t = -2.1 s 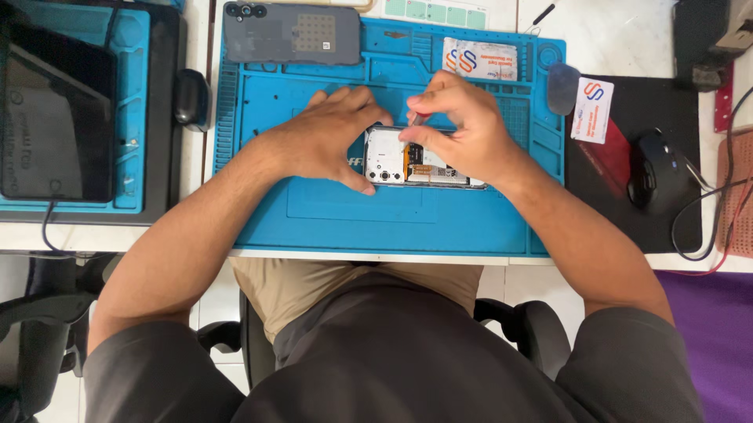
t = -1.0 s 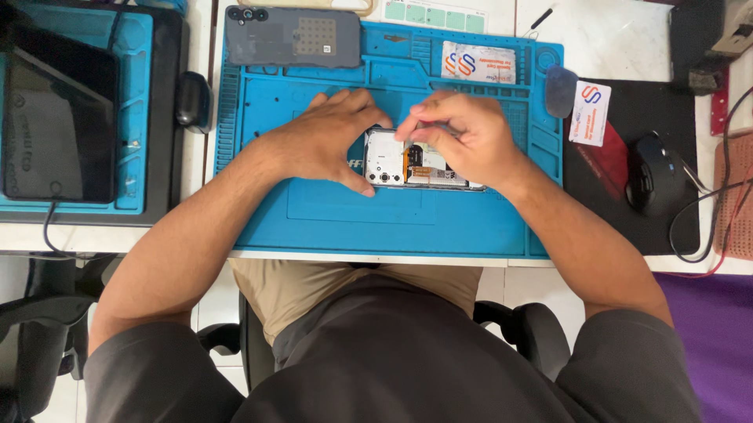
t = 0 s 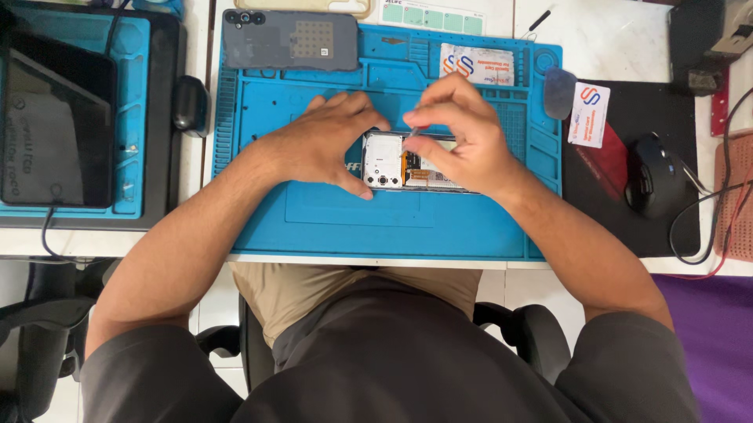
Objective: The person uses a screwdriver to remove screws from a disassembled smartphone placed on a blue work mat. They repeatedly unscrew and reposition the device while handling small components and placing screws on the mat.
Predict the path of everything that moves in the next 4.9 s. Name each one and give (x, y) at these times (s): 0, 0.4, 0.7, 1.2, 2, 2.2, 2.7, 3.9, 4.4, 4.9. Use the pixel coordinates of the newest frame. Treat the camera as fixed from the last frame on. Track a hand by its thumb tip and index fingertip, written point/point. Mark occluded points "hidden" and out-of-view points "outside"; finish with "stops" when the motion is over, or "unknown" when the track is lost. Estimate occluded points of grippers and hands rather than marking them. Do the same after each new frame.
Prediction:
silver precision screwdriver with red cap: (415, 130) (413, 135) (413, 133) (413, 133) (413, 132) (414, 133) (414, 133) (414, 132) (417, 125) (426, 111)
left hand: (363, 205)/(384, 132) (362, 205)/(383, 131) (363, 204)/(386, 132) (363, 204)/(385, 132) (362, 204)/(383, 132) (362, 204)/(382, 132) (363, 204)/(385, 131) (363, 204)/(383, 132) (362, 203)/(383, 131) (380, 169)/(385, 130)
right hand: (408, 144)/(410, 122) (425, 132)/(410, 118) (421, 136)/(409, 114) (425, 134)/(413, 114) (415, 135)/(409, 121) (412, 145)/(413, 128) (413, 144)/(410, 128) (414, 138)/(410, 119) (428, 134)/(422, 99) (420, 126)/(431, 72)

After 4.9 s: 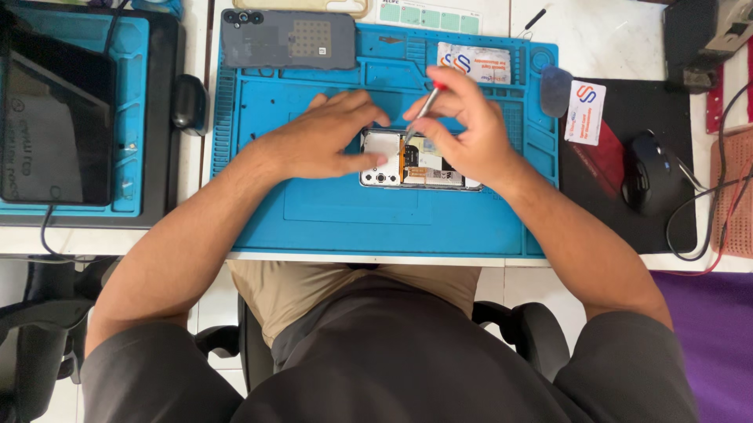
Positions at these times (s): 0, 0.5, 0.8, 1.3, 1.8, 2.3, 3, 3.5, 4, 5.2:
silver precision screwdriver with red cap: (424, 110) (459, 69) (459, 70) (459, 70) (456, 69) (444, 68) (390, 80) (369, 105) (376, 94) (377, 105)
left hand: (379, 168)/(384, 130) (389, 164)/(398, 154) (392, 166)/(397, 158) (385, 156)/(388, 148) (373, 79)/(377, 73) (360, 138)/(363, 99) (357, 199)/(362, 131) stops
right hand: (418, 125)/(429, 72) (464, 59)/(481, 28) (462, 59)/(480, 29) (461, 62)/(479, 31) (458, 61)/(477, 29) (441, 66)/(475, 16) (383, 88)/(403, 24) (359, 113)/(360, 78) (375, 108)/(375, 66) (368, 103)/(375, 77)

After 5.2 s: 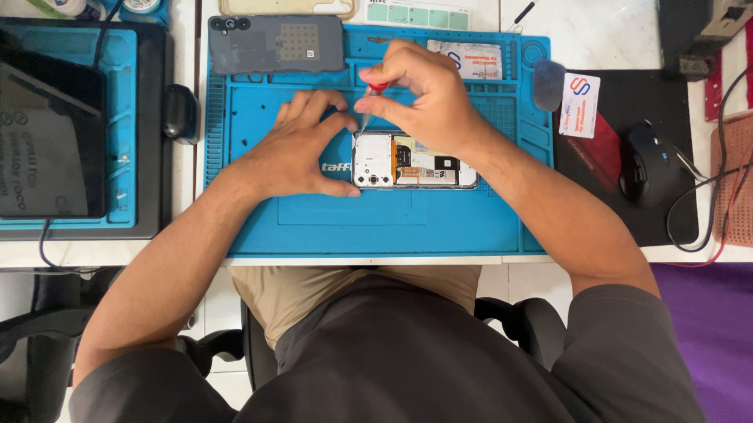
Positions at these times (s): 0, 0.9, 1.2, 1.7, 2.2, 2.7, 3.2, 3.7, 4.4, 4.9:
silver precision screwdriver with red cap: (369, 106) (362, 101) (361, 105) (363, 104) (366, 101) (366, 100) (363, 99) (373, 86) (415, 45) (414, 45)
left hand: (350, 200)/(353, 132) (352, 200)/(355, 126) (352, 200)/(354, 128) (352, 199)/(354, 129) (351, 199)/(354, 126) (351, 200)/(354, 130) (353, 193)/(353, 130) (349, 147)/(352, 127) (357, 140)/(352, 134) (346, 119)/(344, 111)
right hand: (360, 104)/(366, 78) (355, 133)/(352, 77) (360, 125)/(346, 81) (363, 136)/(355, 82) (357, 126)/(357, 76) (354, 113)/(357, 70) (367, 121)/(354, 67) (364, 104)/(373, 36) (402, 36)/outside (402, 37)/outside

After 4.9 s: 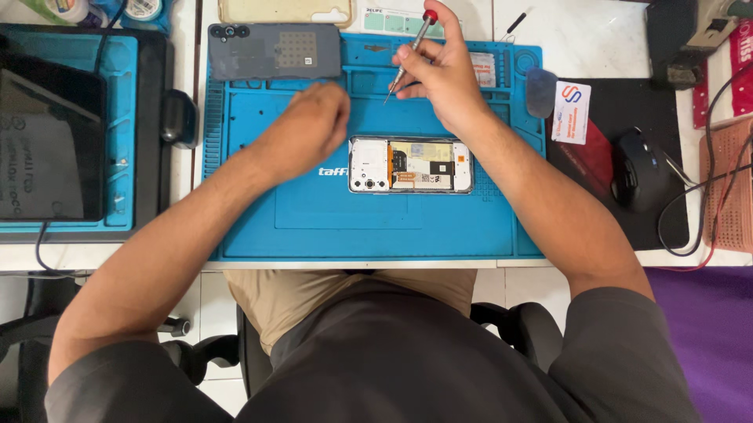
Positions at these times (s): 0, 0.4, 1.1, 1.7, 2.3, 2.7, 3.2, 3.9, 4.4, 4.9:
silver precision screwdriver with red cap: (411, 54) (408, 54) (406, 58) (369, 96) (357, 122) (356, 123) (357, 122) (352, 125) (363, 116) (362, 118)
left hand: (343, 125)/(342, 118) (360, 80)/(362, 66) (348, 208)/(351, 138) stops
right hand: (398, 46)/outside (393, 43)/outside (389, 54)/outside (358, 112)/(372, 39) (342, 141)/(342, 101) (359, 127)/(345, 97) (346, 136)/(347, 101) (347, 139)/(339, 107) (347, 130)/(355, 90) (350, 146)/(357, 96)

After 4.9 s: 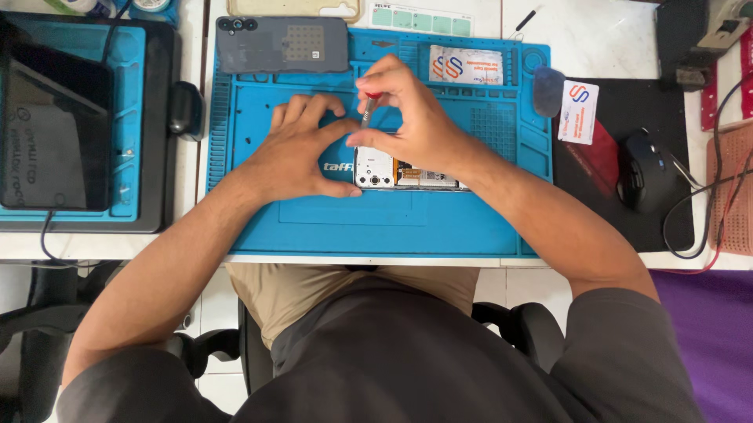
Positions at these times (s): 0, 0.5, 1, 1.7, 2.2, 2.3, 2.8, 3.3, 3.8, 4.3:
right hand: (355, 142)/(363, 92) (357, 148)/(356, 98) (354, 147)/(358, 91) (369, 116)/(358, 86) (369, 123)/(357, 89) (366, 144)/(367, 98) (360, 137)/(362, 90) (353, 139)/(354, 78) (369, 116)/(357, 82) (371, 120)/(364, 94)

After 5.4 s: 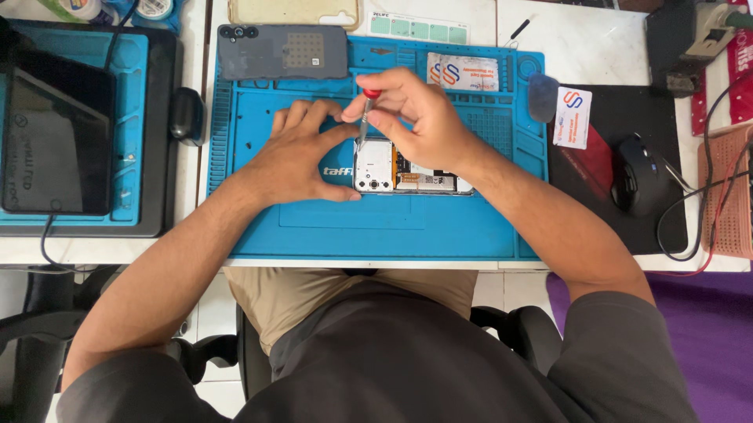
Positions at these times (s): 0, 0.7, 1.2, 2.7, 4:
silver precision screwdriver with red cap: (365, 119) (376, 105) (426, 77) (401, 67) (362, 139)
left hand: (353, 206)/(356, 136) (353, 170)/(356, 145) (355, 155)/(353, 151) (351, 195)/(351, 122) (359, 201)/(363, 134)
right hand: (374, 121)/(366, 91) (376, 109)/(384, 58) (410, 47)/(402, 17) (393, 79)/(407, 7) (348, 159)/(347, 122)

